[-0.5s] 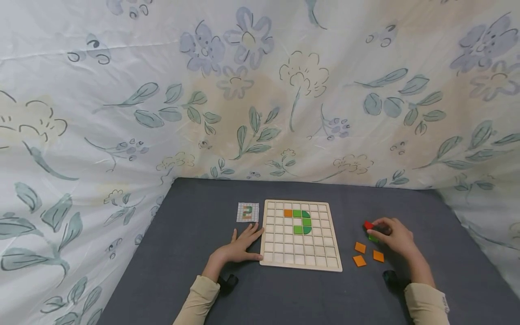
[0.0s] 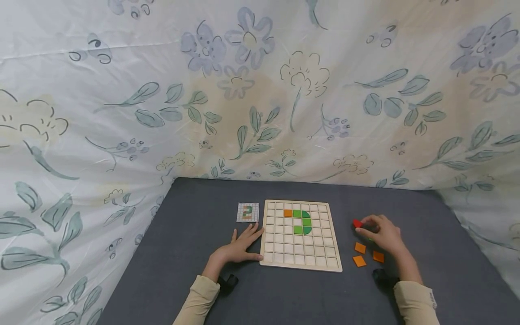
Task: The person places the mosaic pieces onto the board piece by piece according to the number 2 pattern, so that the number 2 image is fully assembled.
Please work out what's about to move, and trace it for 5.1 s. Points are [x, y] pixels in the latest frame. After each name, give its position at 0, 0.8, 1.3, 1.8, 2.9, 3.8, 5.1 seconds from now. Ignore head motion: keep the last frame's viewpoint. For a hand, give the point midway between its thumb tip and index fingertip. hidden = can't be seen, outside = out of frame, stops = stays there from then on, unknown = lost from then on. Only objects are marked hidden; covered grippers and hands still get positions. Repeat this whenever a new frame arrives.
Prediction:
red quarter-circle tile: [357, 224] [340, 222] [330, 222] [320, 221] [301, 225] [291, 229] [289, 230]
right hand: [362, 228] [344, 226] [334, 226] [324, 226] [304, 230] [295, 233] [290, 231]

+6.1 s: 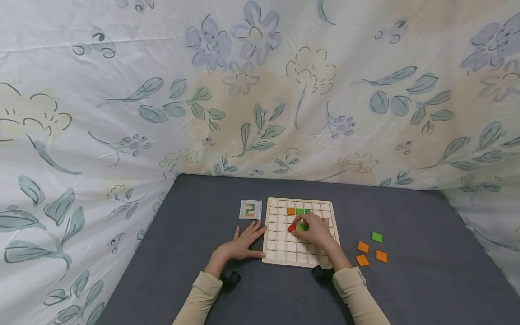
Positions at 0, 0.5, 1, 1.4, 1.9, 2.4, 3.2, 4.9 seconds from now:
right hand: [294, 230] [295, 229] [298, 230] [305, 229] [318, 228] [331, 229] [349, 231] [385, 240]

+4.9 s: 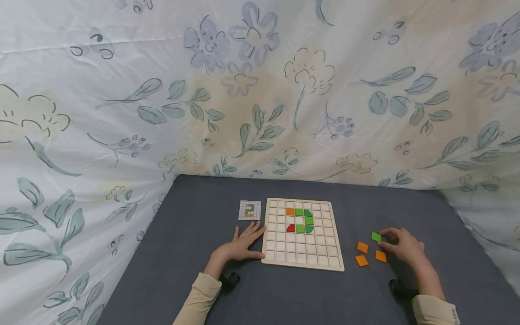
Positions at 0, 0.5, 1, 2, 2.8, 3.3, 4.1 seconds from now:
green square tile: [376, 237] [376, 235] [373, 234] [358, 230] [341, 227] [331, 228] [319, 230]
right hand: [384, 240] [383, 240] [380, 238] [363, 233] [346, 230] [336, 230] [323, 231]

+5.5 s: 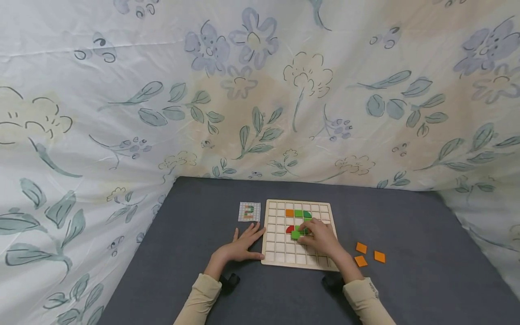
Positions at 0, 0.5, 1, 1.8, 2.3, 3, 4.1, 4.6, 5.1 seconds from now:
right hand: [299, 237] [294, 240] [294, 241] [297, 240] [306, 239] [317, 240] [336, 242] [345, 242] [355, 245]

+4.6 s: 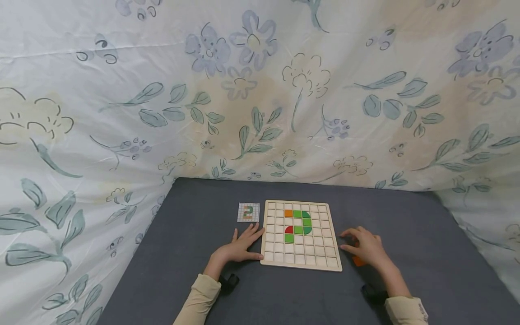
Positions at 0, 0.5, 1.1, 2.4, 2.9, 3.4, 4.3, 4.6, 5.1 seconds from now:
orange square tile: [360, 247] [360, 247] [359, 248] [348, 239] [337, 237] [327, 236] [311, 239] [306, 240] [299, 243]
right hand: [343, 242] [354, 245] [362, 250] [353, 243] [341, 239] [331, 239] [314, 242] [310, 242] [303, 247]

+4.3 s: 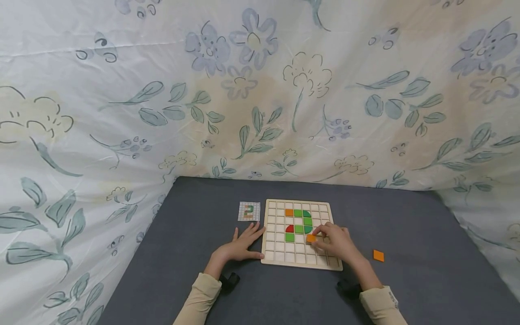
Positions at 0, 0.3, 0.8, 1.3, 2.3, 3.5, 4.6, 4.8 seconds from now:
orange square tile: [311, 238] [307, 239] [300, 243] [293, 245] [289, 247] stops
right hand: [315, 242] [310, 242] [303, 247] [297, 249] [293, 250] [298, 249] [310, 248] [314, 249]

